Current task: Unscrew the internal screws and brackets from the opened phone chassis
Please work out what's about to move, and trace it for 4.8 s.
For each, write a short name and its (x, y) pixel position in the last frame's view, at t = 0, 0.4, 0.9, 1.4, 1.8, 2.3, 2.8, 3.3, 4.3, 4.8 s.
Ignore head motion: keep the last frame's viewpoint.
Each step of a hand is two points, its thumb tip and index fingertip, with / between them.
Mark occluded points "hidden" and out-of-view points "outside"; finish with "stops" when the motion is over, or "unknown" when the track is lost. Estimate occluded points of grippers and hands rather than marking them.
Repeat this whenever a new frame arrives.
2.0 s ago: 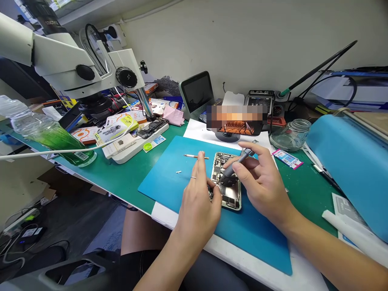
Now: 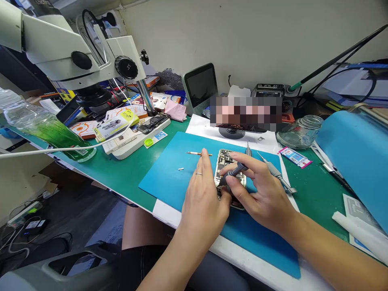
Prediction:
grey precision screwdriver: (233, 173) (236, 171) (246, 163) (249, 161) (248, 162) (247, 162) (245, 160) (246, 159) (243, 160) (241, 162)
left hand: (222, 185)/(204, 147) (221, 185)/(204, 148) (215, 184)/(204, 148) (214, 178)/(203, 148) (217, 178)/(204, 148) (215, 178)/(205, 148) (224, 185)/(211, 146) (225, 186)/(212, 146) (223, 182)/(213, 146) (220, 183)/(216, 148)
right hand: (229, 176)/(227, 155) (232, 175)/(233, 153) (243, 163)/(249, 141) (245, 160)/(253, 139) (245, 162)/(251, 140) (245, 160)/(251, 140) (246, 152)/(251, 137) (247, 150)/(252, 136) (244, 152)/(248, 138) (242, 154)/(245, 139)

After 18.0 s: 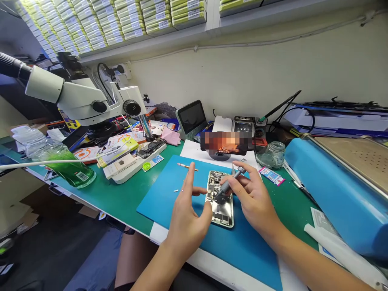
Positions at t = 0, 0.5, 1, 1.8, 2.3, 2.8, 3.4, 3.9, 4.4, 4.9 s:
lit cigarette: (187, 167) (189, 171) (190, 172) stops
left hand: (206, 201)/(191, 164) (206, 204)/(194, 168) (209, 203)/(197, 168) (208, 205)/(199, 170) stops

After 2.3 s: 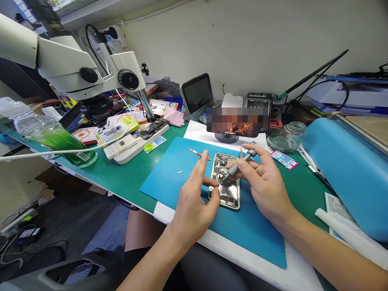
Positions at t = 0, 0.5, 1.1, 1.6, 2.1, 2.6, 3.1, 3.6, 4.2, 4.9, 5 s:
grey precision screwdriver: (236, 167) (235, 167) (235, 167) (235, 168) (235, 167) (235, 168) (235, 168) (235, 168) (235, 168) (227, 173) (225, 175)
left hand: (214, 188)/(207, 151) (214, 186)/(206, 151) (214, 185)/(206, 151) (214, 186)/(207, 151) (213, 186)/(207, 152) (214, 187)/(207, 152) (214, 187)/(207, 151) (214, 187)/(207, 152) (216, 190)/(205, 152) (208, 196)/(199, 153) (208, 196)/(200, 153)
right hand: (237, 157)/(241, 146) (237, 158)/(241, 147) (236, 158)/(240, 147) (237, 159)/(240, 147) (236, 159)/(239, 146) (236, 158)/(240, 146) (236, 159)/(239, 146) (235, 159)/(239, 147) (236, 159)/(239, 146) (225, 178)/(226, 158) (225, 180)/(224, 158)

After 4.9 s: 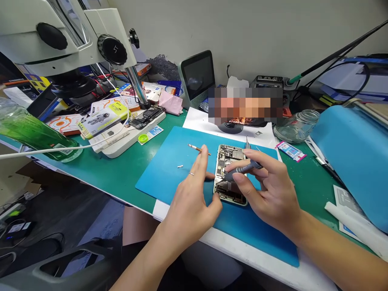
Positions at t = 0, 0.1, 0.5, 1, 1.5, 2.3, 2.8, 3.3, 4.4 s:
grey precision screwdriver: (240, 170) (237, 172) (236, 172) (235, 172) (232, 173) (228, 175) (236, 174) (231, 175) (236, 181)
left hand: (213, 193)/(204, 145) (214, 192)/(205, 145) (214, 193)/(206, 145) (215, 193)/(207, 146) (214, 193)/(207, 146) (215, 192)/(209, 146) (216, 192)/(208, 147) (216, 191)/(208, 147) (109, 223)/(111, 230)
right hand: (235, 174)/(242, 152) (234, 176)/(239, 153) (233, 177)/(236, 153) (234, 178)/(237, 153) (230, 179)/(231, 153) (232, 180)/(229, 153) (230, 180)/(226, 153) (233, 180)/(228, 155) (232, 187)/(229, 165)

